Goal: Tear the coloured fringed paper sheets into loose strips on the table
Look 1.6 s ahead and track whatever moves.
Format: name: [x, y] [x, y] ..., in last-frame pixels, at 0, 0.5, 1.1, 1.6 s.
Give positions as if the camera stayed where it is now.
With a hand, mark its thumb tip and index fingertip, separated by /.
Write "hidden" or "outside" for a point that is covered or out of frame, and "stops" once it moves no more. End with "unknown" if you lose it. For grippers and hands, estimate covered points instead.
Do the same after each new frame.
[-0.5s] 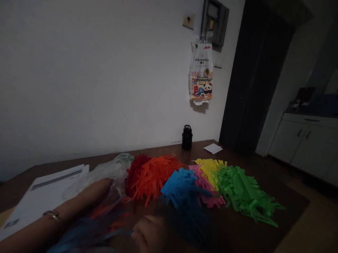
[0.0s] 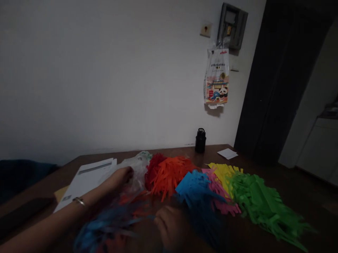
blue fringed paper piece: hidden [153, 218] [156, 234] [152, 240]
left hand: [139, 170]/[135, 174] [150, 221]/[150, 221] [148, 229]/[146, 232] [147, 236]/[147, 241]
right hand: [159, 221]/[156, 228] [158, 222]/[156, 232] [153, 235]/[154, 244] [151, 243]/[158, 252]

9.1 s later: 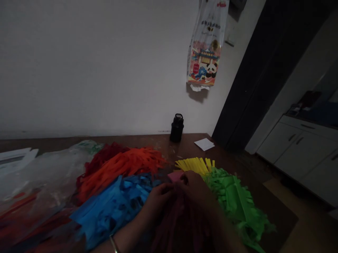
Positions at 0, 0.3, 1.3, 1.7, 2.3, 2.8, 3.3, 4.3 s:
left hand: [177, 193]/[179, 188] [176, 192]/[178, 191] [175, 184]/[173, 188] stops
right hand: [176, 183]/[180, 183] [179, 189]/[176, 186] [177, 184]/[174, 183] [179, 184]/[175, 183] [178, 184]/[175, 183] [179, 184]/[175, 184] [173, 191]/[177, 187] [180, 183]/[177, 185]

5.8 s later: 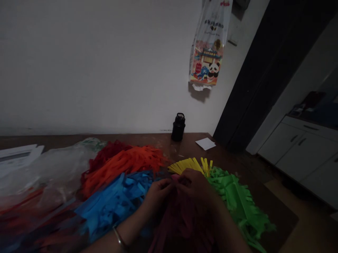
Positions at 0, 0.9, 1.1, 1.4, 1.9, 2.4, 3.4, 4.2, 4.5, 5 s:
right hand: [176, 185]/[179, 185] [181, 178]/[183, 181] [179, 180]/[178, 174] [180, 178]/[179, 182] [183, 178]/[182, 182] [181, 180]/[181, 186] stops

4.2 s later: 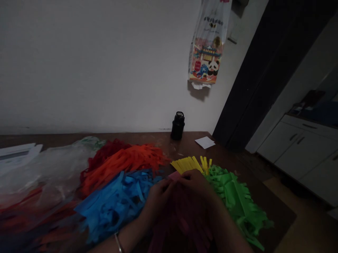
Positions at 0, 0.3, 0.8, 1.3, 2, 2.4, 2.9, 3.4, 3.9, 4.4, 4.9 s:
left hand: [176, 181]/[177, 189] [176, 181]/[177, 189] [176, 182]/[178, 188] [177, 183]/[178, 189] [177, 183]/[178, 189] [177, 183]/[178, 189] [177, 185]/[179, 188] [177, 185]/[179, 188] [176, 186]/[177, 188] [171, 177]/[170, 181] [172, 178]/[169, 183]
right hand: [178, 180]/[178, 185] [178, 180]/[177, 184] [178, 180]/[177, 185] [179, 180]/[178, 185] [179, 180]/[178, 185] [179, 181]/[178, 186] [178, 180]/[180, 187] [178, 179]/[178, 185] [184, 167]/[183, 171] [182, 176]/[176, 177] [175, 177]/[175, 179]

